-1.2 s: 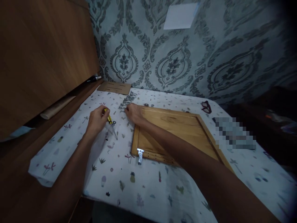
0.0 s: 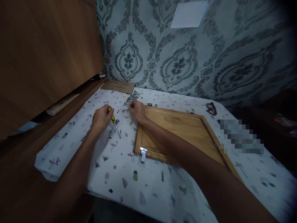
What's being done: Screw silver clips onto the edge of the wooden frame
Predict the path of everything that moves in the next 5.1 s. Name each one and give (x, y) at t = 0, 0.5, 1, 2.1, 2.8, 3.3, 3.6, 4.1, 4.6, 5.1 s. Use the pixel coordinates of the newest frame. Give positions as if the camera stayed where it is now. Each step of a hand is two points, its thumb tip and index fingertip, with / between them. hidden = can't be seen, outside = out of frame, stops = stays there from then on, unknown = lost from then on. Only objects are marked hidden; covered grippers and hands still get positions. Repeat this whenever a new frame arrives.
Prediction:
silver metal clip: (130, 105) (144, 123) (167, 161) (165, 163) (161, 158) (161, 158) (157, 157) (155, 157) stops
left hand: (112, 109)/(113, 111) (111, 114)/(109, 116) (169, 153)/(157, 153) (155, 150)/(151, 146) (143, 163)/(146, 147) (144, 162)/(145, 149) (144, 164)/(146, 147) (150, 166)/(151, 151) (154, 168)/(154, 152) (153, 166)/(154, 152)
right hand: (126, 105)/(129, 104) (142, 124)/(145, 127) (168, 171)/(170, 166) (163, 175)/(159, 177) (160, 167)/(158, 174) (160, 166)/(158, 172) (156, 165)/(153, 171) (154, 165)/(153, 171) (153, 163)/(153, 171) (159, 165)/(154, 163)

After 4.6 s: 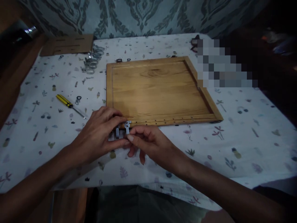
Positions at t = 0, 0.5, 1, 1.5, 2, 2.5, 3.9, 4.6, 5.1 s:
yellow-handled screwdriver: (70, 105) (70, 105) (70, 105) (70, 105) (70, 105) (70, 105) (72, 105) (70, 105) (64, 109)
left hand: (130, 140)/(129, 121) (129, 137)/(129, 121) (129, 138)/(130, 121) (129, 138)/(130, 121) (129, 137)/(130, 120) (129, 136)/(131, 120) (79, 105)/(85, 99) (61, 104)/(71, 98) (62, 112)/(63, 112)
right hand: (124, 136)/(127, 145) (133, 135)/(129, 134) (137, 131)/(132, 130) (138, 130)/(132, 130) (138, 132)/(131, 128) (138, 132)/(131, 127) (141, 134)/(131, 128) stops

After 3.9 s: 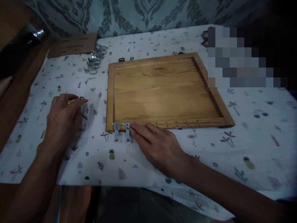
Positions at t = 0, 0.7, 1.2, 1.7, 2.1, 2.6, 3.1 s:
yellow-handled screwdriver: (75, 106) (73, 105) (68, 109) (48, 83) (75, 98) (81, 96) (81, 96)
left hand: (80, 106)/(87, 100) (65, 105)/(75, 99) (66, 113)/(67, 113) (36, 78)/(18, 61) (66, 87)/(64, 90) (84, 83)/(87, 83) (84, 86)/(85, 86)

